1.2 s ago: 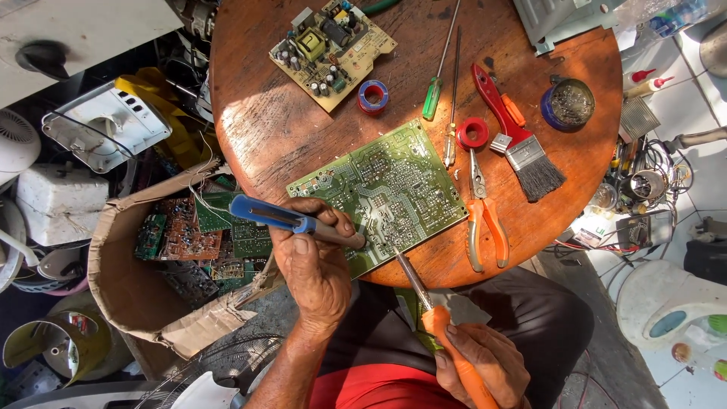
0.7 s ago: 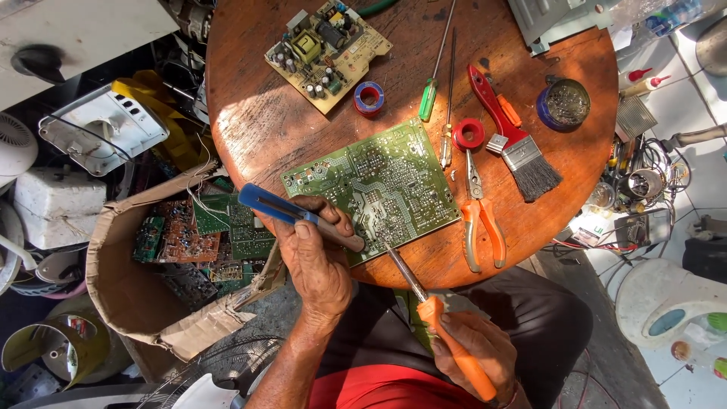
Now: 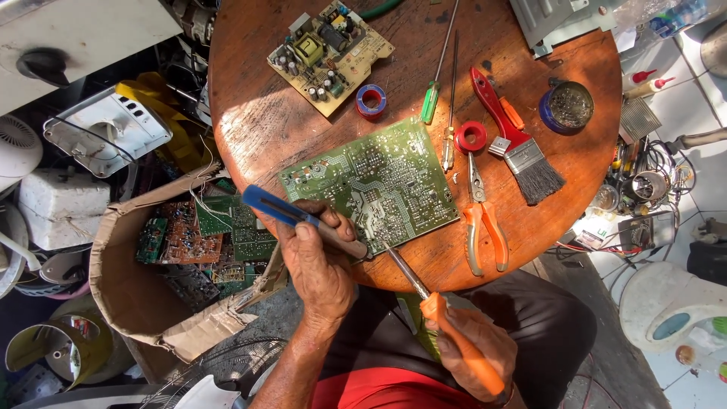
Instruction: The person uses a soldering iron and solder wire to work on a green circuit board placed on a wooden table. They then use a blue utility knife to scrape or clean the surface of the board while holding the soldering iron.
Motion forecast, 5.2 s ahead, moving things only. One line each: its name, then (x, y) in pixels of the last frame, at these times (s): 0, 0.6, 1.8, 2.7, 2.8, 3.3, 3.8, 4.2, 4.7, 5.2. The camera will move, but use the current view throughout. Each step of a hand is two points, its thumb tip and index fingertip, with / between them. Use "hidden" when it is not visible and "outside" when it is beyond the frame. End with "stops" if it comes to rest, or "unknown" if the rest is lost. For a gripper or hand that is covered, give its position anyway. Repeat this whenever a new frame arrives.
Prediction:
blue and silver desoldering pump: (306, 222) (299, 218) (302, 215) (304, 200) (310, 199) (319, 207) (292, 228) (297, 226) (304, 220) (313, 206)
left hand: (303, 225)/(315, 208) (297, 224)/(301, 200) (301, 219)/(313, 204) (314, 204)/(315, 181) (321, 204)/(320, 180) (332, 212)/(331, 191) (236, 231)/(321, 230) (257, 231)/(329, 234) (288, 218)/(322, 219) (314, 222)/(351, 216)
right hand: (439, 335)/(448, 316) (434, 337)/(445, 321) (428, 341)/(437, 319) (429, 334)/(440, 314) (429, 332)/(439, 314) (427, 334)/(438, 314) (427, 342)/(438, 319) (424, 338)/(435, 315) stops

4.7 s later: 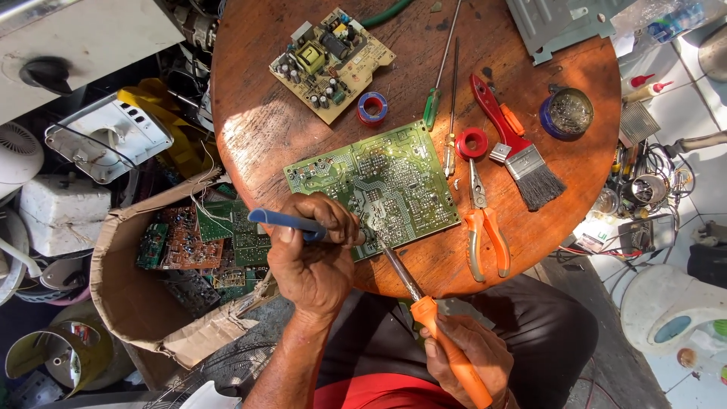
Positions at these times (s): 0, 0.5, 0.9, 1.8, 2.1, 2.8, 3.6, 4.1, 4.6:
orange-handled soldering iron: (426, 315) (426, 316) (429, 316) (462, 329) (490, 324) (508, 300) (486, 189) (486, 188) (491, 176)
blue and silver desoldering pump: (308, 228) (317, 213) (328, 212) (258, 209) (446, 120) (442, 96) stops
large green circuit board: (374, 194) (374, 194) (374, 194) (374, 194) (374, 194) (374, 192) (377, 210) (382, 207) (384, 199)
left hand: (292, 226)/(325, 227) (318, 230)/(354, 223) (346, 227)/(344, 198) (267, 210)/(255, 179) (452, 133)/(446, 114) (349, 290)/(342, 234) (283, 229)/(265, 201) (384, 219)/(312, 200) (379, 214)/(340, 215)
right hand: (429, 338)/(440, 319) (426, 341)/(437, 321) (430, 338)/(438, 320) (457, 365)/(470, 344) (475, 364)/(492, 345) (467, 327)/(499, 322) (461, 223)/(474, 210) (461, 220)/(481, 206) (467, 214)/(490, 197)

